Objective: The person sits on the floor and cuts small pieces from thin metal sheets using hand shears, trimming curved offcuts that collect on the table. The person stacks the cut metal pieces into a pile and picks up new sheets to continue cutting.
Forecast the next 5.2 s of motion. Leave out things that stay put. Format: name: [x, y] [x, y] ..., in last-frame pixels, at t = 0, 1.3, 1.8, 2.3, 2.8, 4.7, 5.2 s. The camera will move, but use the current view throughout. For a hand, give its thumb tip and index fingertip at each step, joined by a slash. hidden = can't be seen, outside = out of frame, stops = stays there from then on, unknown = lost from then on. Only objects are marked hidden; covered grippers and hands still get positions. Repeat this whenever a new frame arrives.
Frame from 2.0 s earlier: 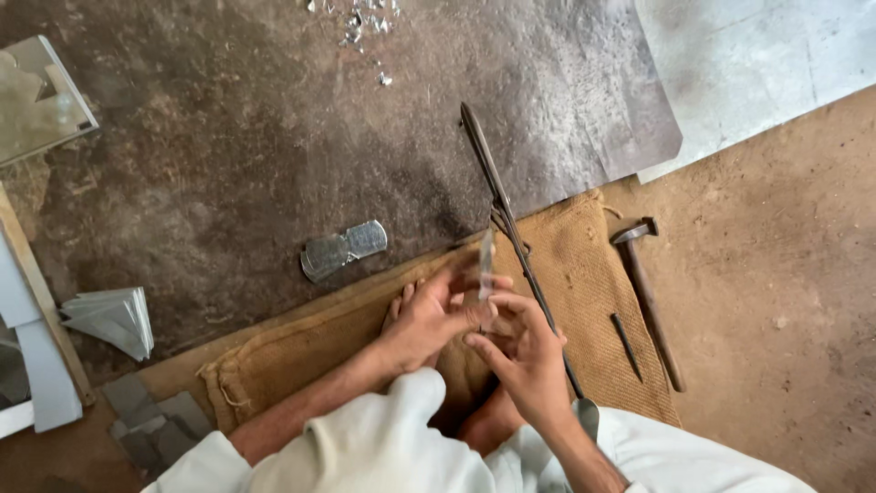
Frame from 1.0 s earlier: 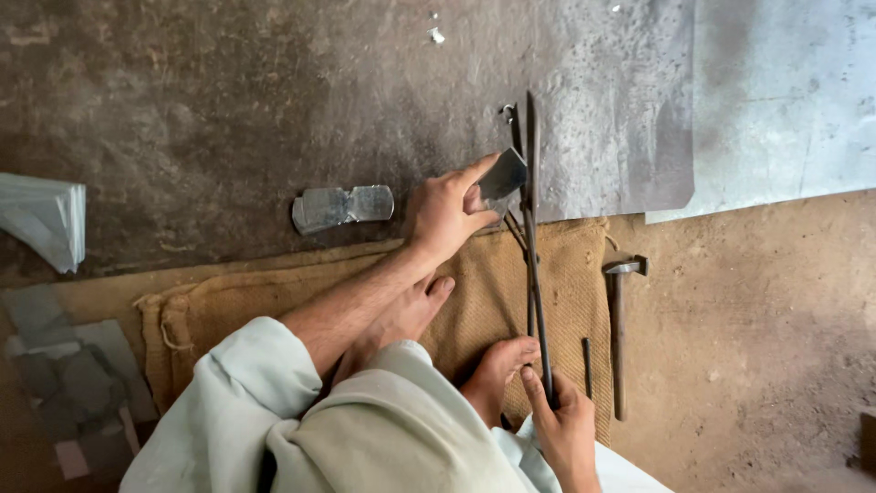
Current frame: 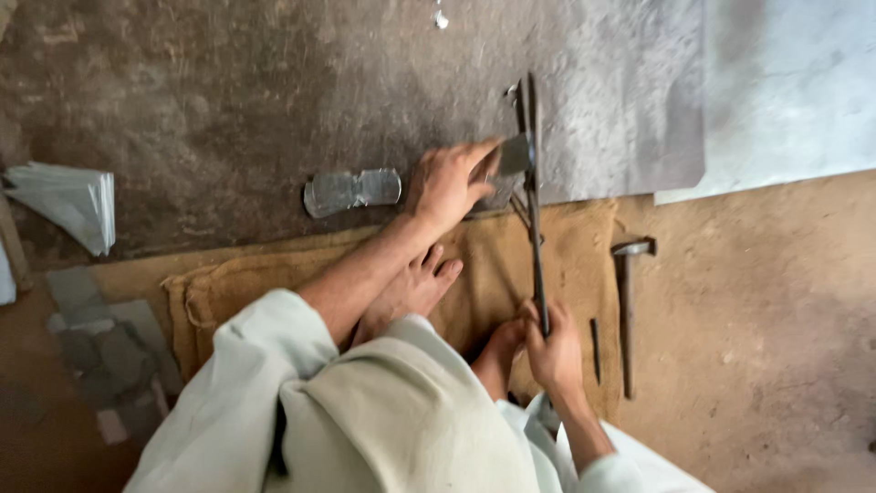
large metal hand shears: [535, 226] [532, 215] [529, 220] [528, 209] [528, 209] [558, 197] [555, 214]
small rounded metal piece: [512, 156] hidden [459, 4] [370, 186] hidden hidden hidden
left hand: [493, 192]/[495, 144] [505, 17]/[518, 27] [449, 31]/[451, 15] [356, 208]/[351, 172] [341, 204]/[301, 157] outside unknown
right hand: [525, 310]/[532, 307] [526, 294]/[537, 289] [524, 293]/[535, 288] [444, 235]/[457, 199] [381, 195]/[367, 172] [551, 195]/[575, 180] [556, 210]/[567, 201]

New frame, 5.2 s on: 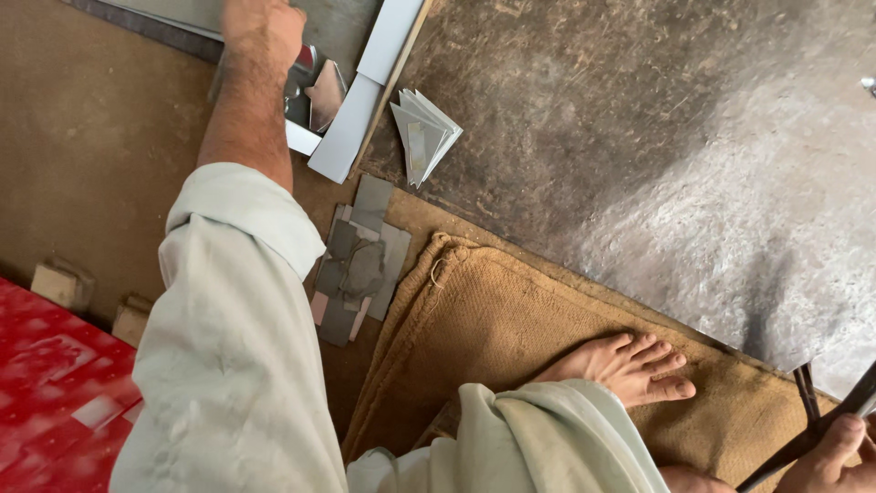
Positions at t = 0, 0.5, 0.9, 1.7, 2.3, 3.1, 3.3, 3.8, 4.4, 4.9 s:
large metal hand shears: [827, 427] [817, 436] [820, 425] [773, 408] stops
stack of triangular metal sheets: [424, 134] [424, 134] [426, 128] [663, 210] [660, 211] [647, 211] stops
small metal marking strip: [416, 144] [416, 144] hidden hidden hidden [814, 188] [869, 175] outside [851, 117] outside
right hand: [848, 434]/[862, 428] [849, 433]/[823, 427] [846, 431]/[835, 422] [854, 438]/outside [714, 349]/[728, 333] outside outside outside outside outside

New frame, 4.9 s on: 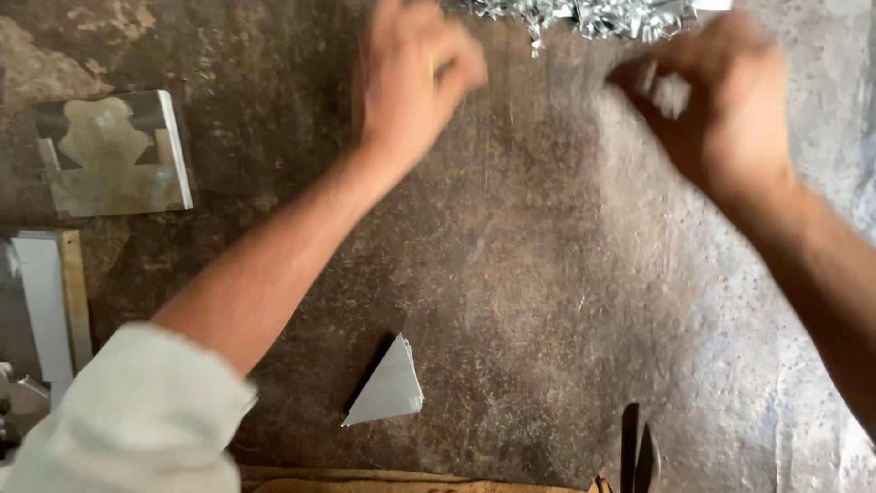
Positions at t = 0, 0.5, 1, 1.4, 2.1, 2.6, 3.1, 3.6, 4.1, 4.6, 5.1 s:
triangular metal sheet: [654, 79] [608, 205] [548, 366] outside outside outside outside outside outside outside outside
small metal marking strip: [503, 281] [518, 315] [538, 362] outside outside outside outside outside outside outside outside
pile of curled metal offcuts: [595, 16] [564, 16] [628, 204] hidden hidden hidden hidden hidden hidden hidden hidden
left hand: [479, 78]/[468, 94] [468, 29]/[454, 34] [510, 404]/[512, 364] outside outside outside outside outside outside outside outside
right hand: [620, 92]/[615, 81] [625, 21]/[623, 12] [598, 420]/[582, 378] outside outside outside outside outside outside outside outside

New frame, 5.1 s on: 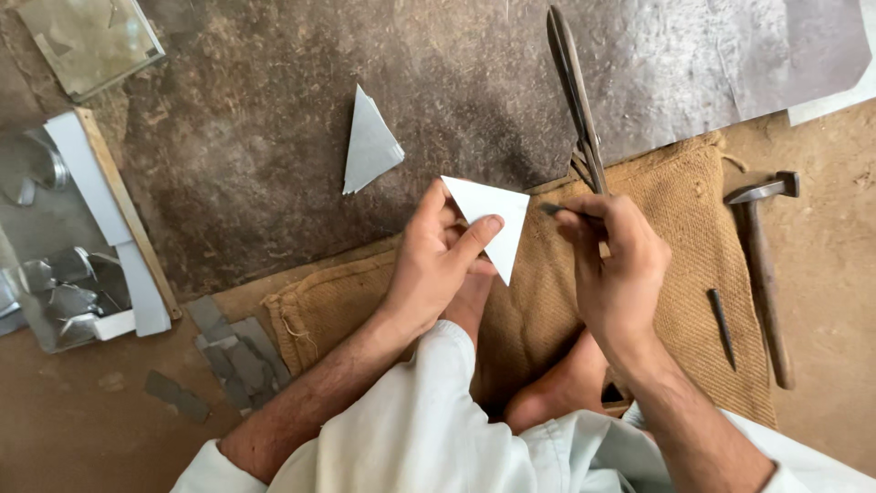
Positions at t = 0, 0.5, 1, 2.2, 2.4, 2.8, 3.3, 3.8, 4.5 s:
triangular metal sheet: [494, 219] [484, 210] [424, 209] [354, 142] [355, 146] [351, 128] [446, 202] [475, 212] [467, 208]
small metal marking strip: [553, 210] [552, 232] [551, 253] [501, 258] stops
left hand: [495, 219]/[485, 200] [481, 208]/[474, 200] [429, 208]/[422, 191] [364, 140]/[337, 94] [372, 147]/[350, 89] [370, 134]/[339, 98] [456, 225]/[450, 179] [406, 156]/[369, 115] [459, 217]/[466, 168]
right hand: [568, 218]/[577, 213] [541, 231]/[538, 226] [542, 256]/[549, 248] [562, 246]/[583, 226] [593, 220]/[623, 201] [591, 218]/[621, 187] [437, 255]/[457, 183] [465, 255]/[471, 198] [467, 256]/[465, 181]

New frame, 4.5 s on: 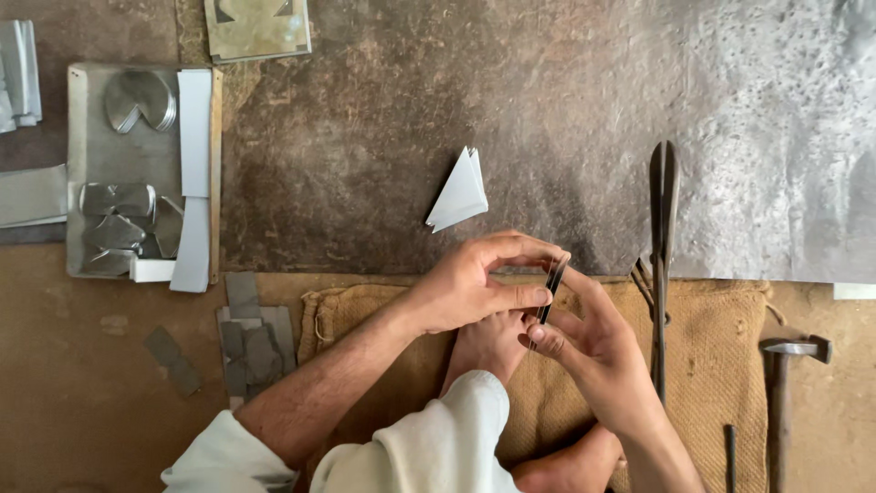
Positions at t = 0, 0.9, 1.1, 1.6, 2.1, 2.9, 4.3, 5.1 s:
triangular metal sheet: [552, 289] [549, 275] [554, 251] [559, 270] [566, 282] [631, 160] [658, 202] [681, 193]
left hand: [547, 296]/[564, 255] [543, 283]/[557, 247] [550, 266]/[550, 238] [543, 307]/[553, 225] [539, 319]/[558, 235] [618, 187]/[617, 157] [639, 219]/[651, 188] [653, 188]/[652, 177]
right hand: [537, 331]/[551, 263] [535, 313]/[562, 252] [533, 295]/[571, 241] [563, 305]/[581, 265] [576, 321]/[585, 272] [643, 412]/[671, 405] [644, 387]/[645, 406] [653, 397]/[638, 388]

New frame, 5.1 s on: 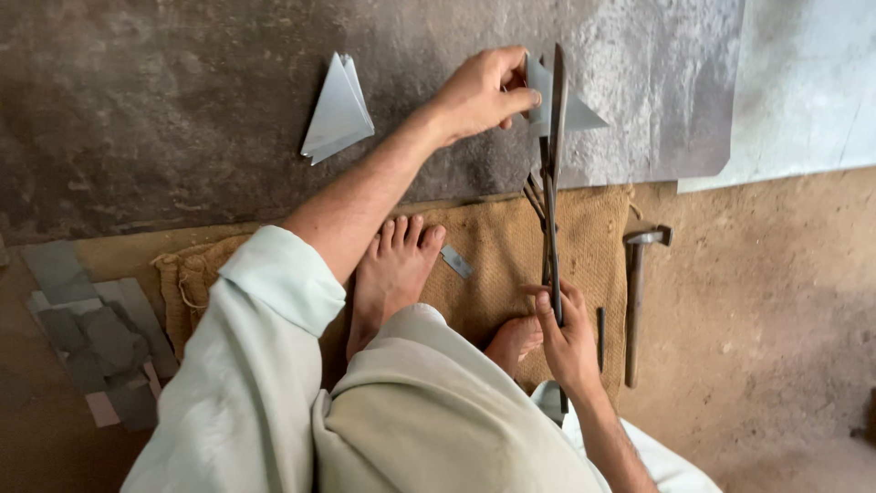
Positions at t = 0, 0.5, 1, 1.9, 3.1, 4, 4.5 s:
triangular metal sheet: [558, 101] [562, 112] [564, 115] [565, 123] [453, 161] [424, 162] [453, 207]
left hand: [534, 97]/[533, 84] [534, 102]/[529, 90] [535, 99]/[535, 73] [530, 109]/[532, 92] [438, 172]/[429, 171] [421, 169]/[405, 151] [457, 204]/[466, 167]
right hand: [539, 296]/[527, 289] [535, 295]/[524, 289] [532, 290]/[528, 288] [538, 288]/[527, 298] [457, 196]/[457, 183] [450, 178]/[448, 167] [444, 245]/[447, 200]

